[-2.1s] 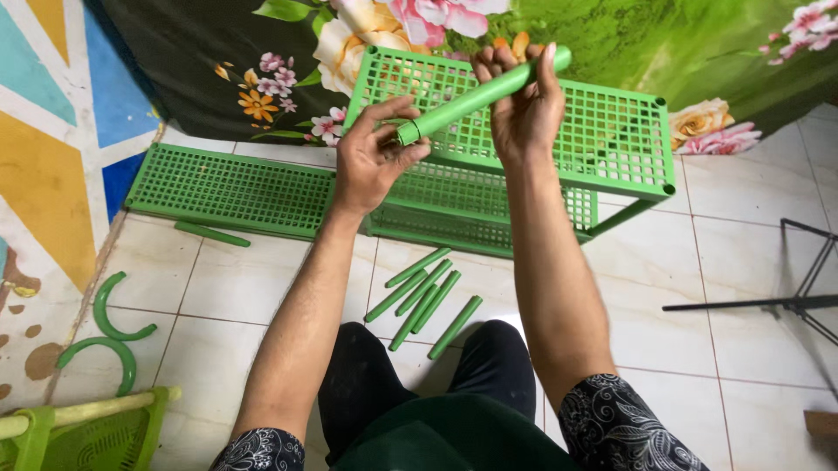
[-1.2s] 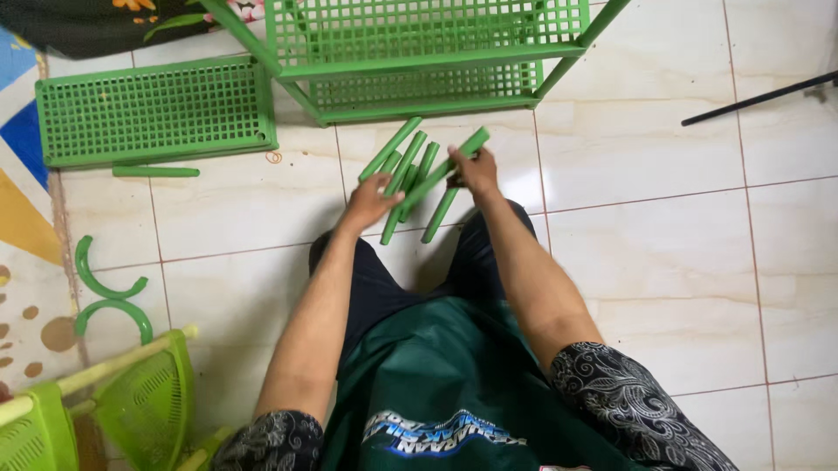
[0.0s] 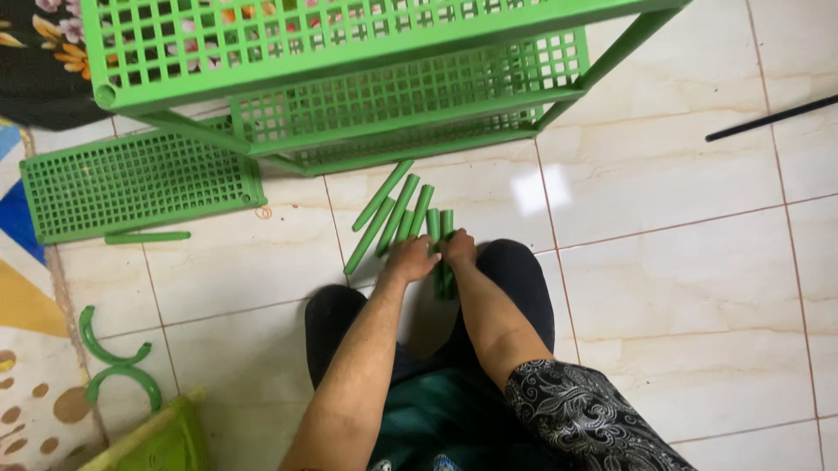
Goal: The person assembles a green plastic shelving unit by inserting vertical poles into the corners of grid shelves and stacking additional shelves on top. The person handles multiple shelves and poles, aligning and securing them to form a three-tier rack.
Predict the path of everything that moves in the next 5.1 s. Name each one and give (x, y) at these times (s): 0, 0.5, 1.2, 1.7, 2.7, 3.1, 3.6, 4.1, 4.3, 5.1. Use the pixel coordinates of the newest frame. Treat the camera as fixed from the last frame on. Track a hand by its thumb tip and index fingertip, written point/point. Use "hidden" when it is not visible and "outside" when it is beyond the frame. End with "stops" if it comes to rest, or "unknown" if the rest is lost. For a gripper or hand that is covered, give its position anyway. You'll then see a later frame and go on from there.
green plastic shelf rack: (386, 65) (386, 65) (386, 65) (386, 65) (386, 65) (346, 57) (338, 64) (333, 62) stops
green plastic pole: (448, 253) (417, 293) stops
green plastic pole: (435, 246) (454, 170) (469, 88) (455, 57) outside outside outside outside outside outside
left hand: (436, 258)/(429, 245) (417, 211)/(412, 193) (395, 189)/(378, 143) (288, 160)/(261, 89) (635, 59)/(640, 22) (609, 53)/(634, 27) (615, 64)/(623, 29) (620, 66)/(643, 31) (637, 56)/(666, 16) (635, 32)/(626, 22)
right hand: (435, 241)/(456, 235) (486, 178)/(504, 159) (572, 143)/(564, 103) (620, 145)/(619, 106) outside outside outside outside outside outside

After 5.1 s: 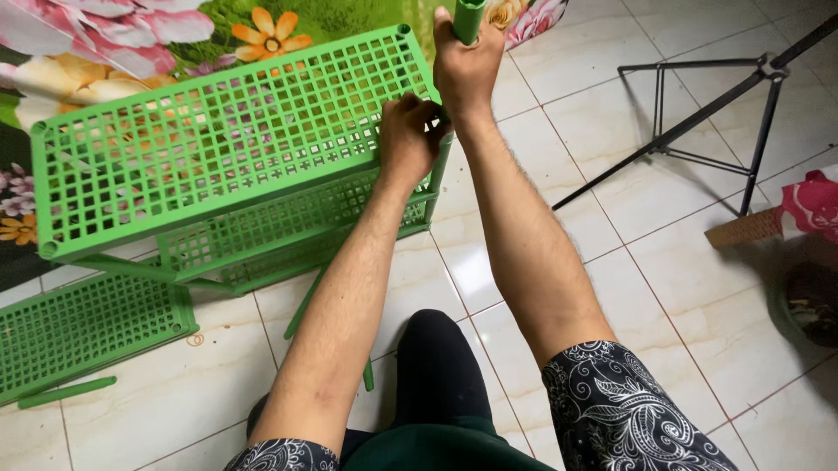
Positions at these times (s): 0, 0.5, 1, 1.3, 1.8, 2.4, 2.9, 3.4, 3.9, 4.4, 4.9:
green plastic shelf rack: (249, 170) (269, 156) (280, 190) (296, 223) (290, 210) (293, 158) (303, 261) stops
green plastic pole: (461, 52) (465, 50) (453, 10) (436, 2) (449, 9) (496, 50) (499, 123) stops
green plastic pole: (343, 342) (343, 342) (343, 342) (343, 342) (343, 342) (343, 342) (343, 342) (343, 342) (343, 342) (346, 352) (297, 365)
left hand: (449, 123)/(441, 119) (115, 209)/(43, 202) (42, 194)/(71, 186) (33, 166)/(71, 179) (32, 164)/(61, 171) (99, 207)/(109, 185) (179, 240)/(73, 218) (238, 362)/(157, 339) (312, 406)/(281, 371) (358, 417)/(341, 389) (334, 353)/(337, 346)
right hand: (442, 13)/(451, 46) (473, 132)/(459, 118) (454, 110)/(453, 87) (448, 84)/(443, 69) (456, 85)/(451, 65) (479, 121)/(480, 96) (450, 152)/(498, 109) (355, 272)/(374, 219) (365, 369)/(352, 340) (364, 379)/(364, 365) (335, 381)/(333, 359)

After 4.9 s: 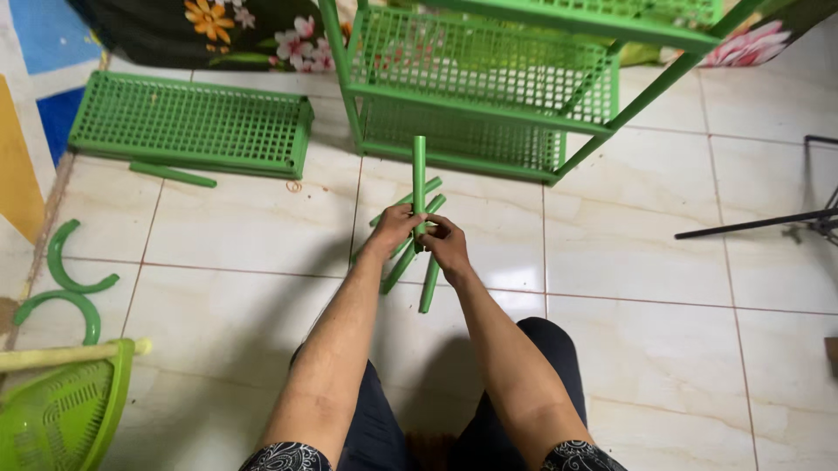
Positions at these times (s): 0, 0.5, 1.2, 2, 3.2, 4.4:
green plastic shelf rack: (484, 72) (484, 72) (484, 72) (484, 72) (525, 65) (534, 51)
green plastic pole: (419, 191) (468, 119) (501, 37) outside outside outside
left hand: (426, 215)/(427, 213) (450, 73)/(448, 49) (402, 52)/outside outside (343, 38)/(340, 13) (357, 32)/(347, 2)
right hand: (421, 236)/(423, 219) (490, 175)/(477, 157) (602, 63)/(622, 34) (481, 96)/(458, 109) outside outside

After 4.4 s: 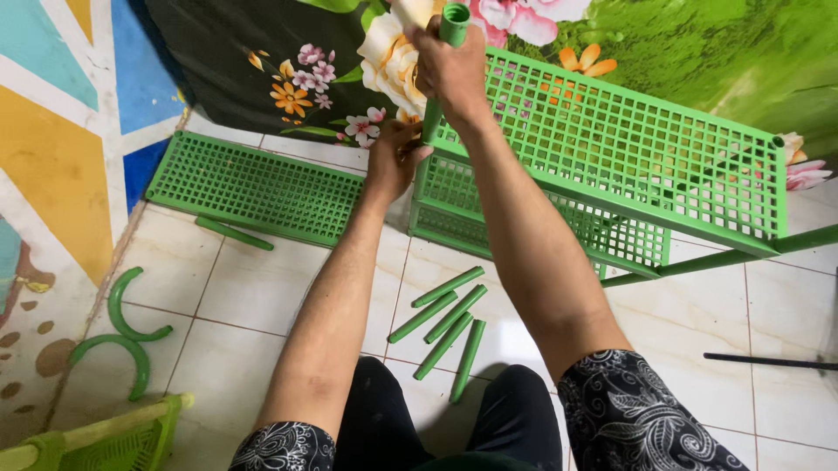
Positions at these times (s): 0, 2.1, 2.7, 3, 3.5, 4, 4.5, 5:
green plastic shelf rack: (583, 177) (589, 189) (558, 190) (545, 187) (548, 188) (580, 204) (551, 179) (544, 167)
green plastic pole: (809, 239) (809, 239) outside outside outside outside outside (808, 162)
green plastic pole: (441, 79) (443, 91) (395, 58) outside (427, 10) (465, 37) outside (417, 32)
left hand: (428, 149)/(425, 125) (426, 139)/(421, 108) (398, 127)/(403, 107) (397, 69)/(405, 63) (421, 95)/(415, 56) (457, 127)/(445, 84) (424, 90)/(418, 58) (403, 74)/(397, 49)
right hand: (419, 29)/(431, 59) (577, 10)/(575, 24) (722, 276)/(717, 260) (741, 216)/(727, 209) (744, 210)/(731, 207) (789, 202)/(771, 200) (737, 219)/(726, 216) (716, 221)/(715, 209)

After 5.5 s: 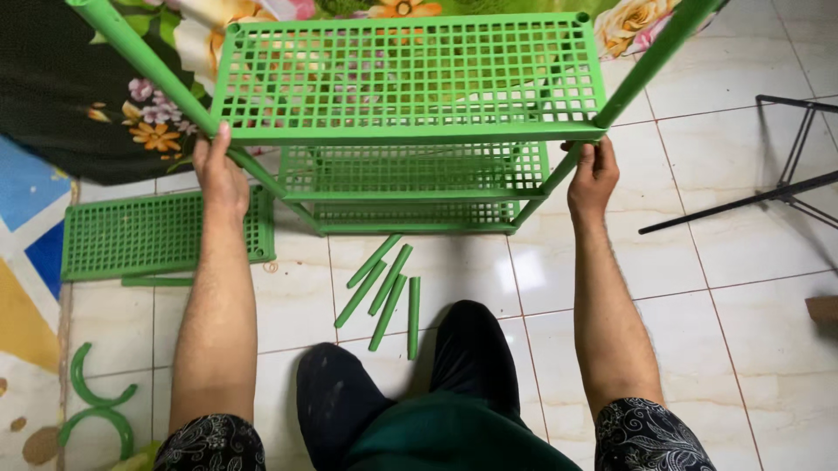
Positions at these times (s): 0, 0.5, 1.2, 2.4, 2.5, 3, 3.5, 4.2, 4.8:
green plastic shelf rack: (412, 118) (416, 130) (432, 106) (439, 147) (432, 151) (445, 137) (414, 144) (421, 135) (395, 151)
green plastic pole: (655, 59) (664, 72) outside hidden hidden hidden outside outside hidden
green plastic pole: (147, 63) (188, 92) (288, 143) (515, 185) (510, 185) (544, 143) (633, 84) (663, 29) hidden
left hand: (222, 129)/(217, 113) (240, 138)/(233, 120) (264, 150)/(254, 122) (364, 202)/(354, 189) (369, 193)/(361, 186) (391, 168)/(394, 164) (473, 210)/(458, 197) (305, 111)/(307, 110) (292, 153)/(303, 151)
right hand: (585, 144)/(580, 133) (585, 150)/(588, 136) (517, 112)/(544, 102) (519, 118)/(509, 104) (544, 155)/(521, 145) (485, 187)/(509, 196) (576, 139)/(590, 131) (587, 156)/(583, 135) (609, 79)/(593, 75)

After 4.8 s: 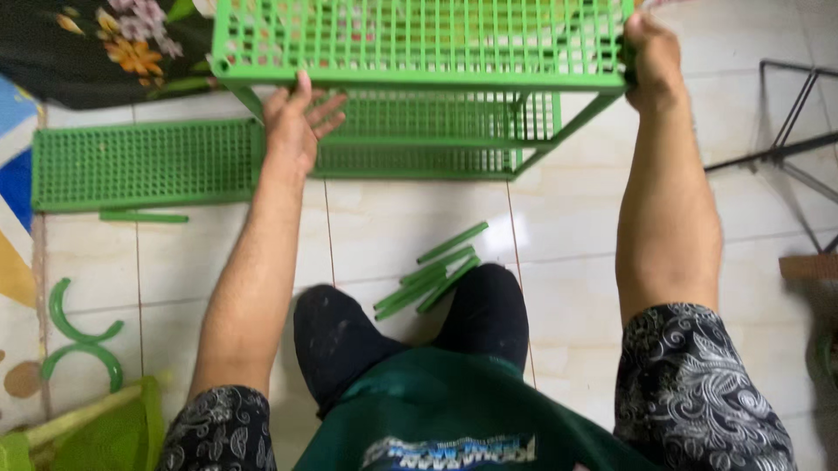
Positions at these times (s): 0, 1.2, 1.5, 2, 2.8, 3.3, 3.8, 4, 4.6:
green plastic shelf rack: (419, 79) (416, 136) (416, 136) (416, 136) (416, 136) (416, 136) (416, 136) (416, 136) (408, 109)
green plastic pole: (436, 266) (406, 244) (401, 211) (436, 260) (374, 294) (437, 374) (605, 222) (725, 178) (721, 126)
left hand: (300, 72)/(309, 73) (384, 258)/(376, 239) (363, 198)/(361, 180) (408, 189)/(405, 157) (287, 118)/(287, 88) (387, 218)/(374, 202) (490, 156)/(486, 143) (555, 151)/(560, 133) (580, 129)/(603, 113)
right hand: (638, 26)/(620, 21) (438, 253)/(437, 239) (441, 203)/(441, 188) (473, 144)/(454, 161) (444, 188)/(452, 162) (502, 161)/(496, 131) (688, 111)/(668, 99) (792, 70)/(771, 86) (724, 34)/(730, 53)

